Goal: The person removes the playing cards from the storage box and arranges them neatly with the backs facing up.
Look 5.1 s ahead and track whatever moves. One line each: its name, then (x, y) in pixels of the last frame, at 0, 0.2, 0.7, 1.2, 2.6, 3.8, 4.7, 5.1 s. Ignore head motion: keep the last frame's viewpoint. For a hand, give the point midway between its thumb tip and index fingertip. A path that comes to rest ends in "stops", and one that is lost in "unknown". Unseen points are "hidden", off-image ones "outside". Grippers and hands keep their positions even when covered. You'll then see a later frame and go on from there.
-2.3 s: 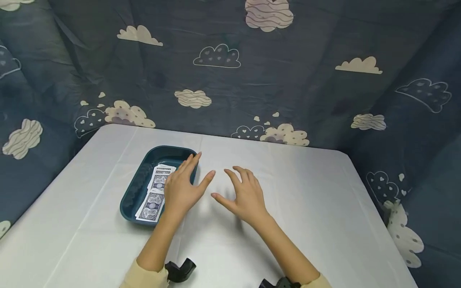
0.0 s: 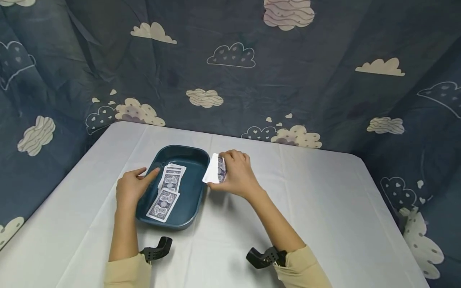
blue-backed playing card: (215, 170) (225, 179) (222, 183) stops
blue-backed playing card: (164, 204) (164, 204) (164, 204) (164, 204) (159, 189) (243, 184) stops
right hand: (220, 171) (230, 179) (227, 183) (217, 171) (173, 190) (249, 181) (169, 199) (173, 199)

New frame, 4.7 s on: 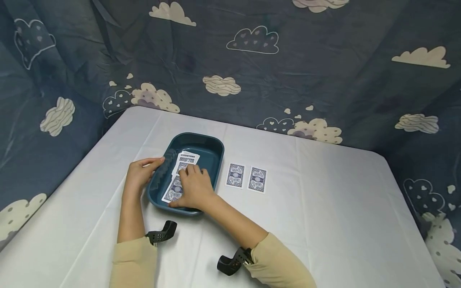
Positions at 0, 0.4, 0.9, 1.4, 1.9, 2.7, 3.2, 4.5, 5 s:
blue-backed playing card: (174, 190) (175, 190) (173, 191) (172, 192) (193, 160) (284, 184) stops
right hand: (183, 188) (187, 189) (186, 190) (184, 191) (204, 161) (290, 185) (278, 172) (184, 191) (181, 192)

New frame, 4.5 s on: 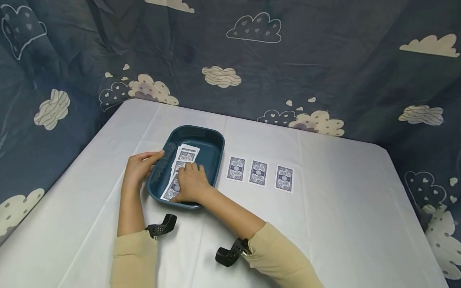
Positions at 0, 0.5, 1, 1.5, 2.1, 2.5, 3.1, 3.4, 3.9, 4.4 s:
blue-backed playing card: (173, 187) (171, 187) (176, 165) (236, 158) (230, 202) (231, 201) (229, 208) stops
right hand: (184, 186) (181, 186) (186, 165) (239, 158) (234, 200) (233, 195) (186, 173) (183, 175) (185, 176) (185, 171)

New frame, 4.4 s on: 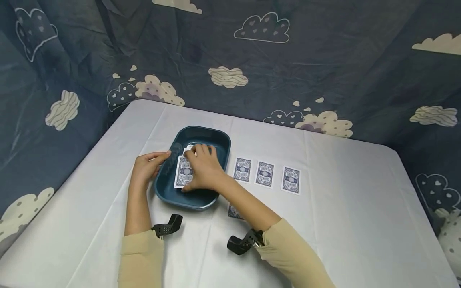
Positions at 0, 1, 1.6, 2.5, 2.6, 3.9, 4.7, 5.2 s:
blue-backed playing card: (184, 172) (267, 210) stops
blue-backed playing card: hidden (190, 166) (190, 166) (189, 167) (189, 167) (279, 184) (296, 214) (296, 214)
right hand: (191, 172) (267, 211) (245, 183) (196, 167) (198, 168) (284, 185) (282, 196) (226, 161)

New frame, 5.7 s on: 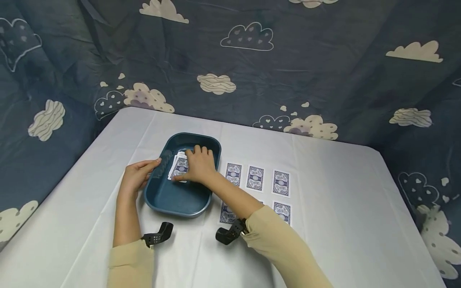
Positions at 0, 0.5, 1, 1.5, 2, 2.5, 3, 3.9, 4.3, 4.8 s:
blue-backed playing card: (180, 169) (179, 170) (205, 160) (296, 177) (306, 186) stops
blue-backed playing card: hidden hidden (181, 171) (181, 171) (181, 171) (181, 171) (181, 171) (180, 172) (178, 173) (206, 164)
right hand: (188, 167) (190, 171) (214, 161) (301, 178) (310, 187) (278, 163) (211, 161) (188, 171) (187, 172) (213, 165)

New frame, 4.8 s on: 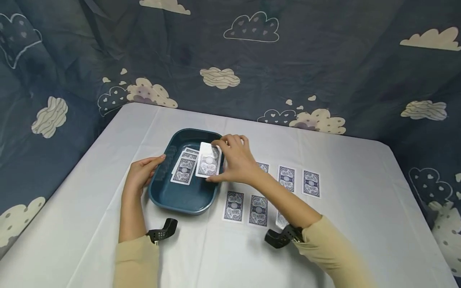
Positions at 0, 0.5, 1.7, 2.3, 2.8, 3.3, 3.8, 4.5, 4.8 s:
blue-backed playing card: (209, 161) (296, 187) (314, 220) stops
blue-backed playing card: (184, 171) (184, 171) (184, 171) (184, 171) (182, 171) (182, 171) (180, 168) (279, 162) (336, 184)
right hand: (217, 162) (301, 190) (245, 163) (186, 165) (189, 172) (191, 171) (189, 167) (285, 164) (338, 185)

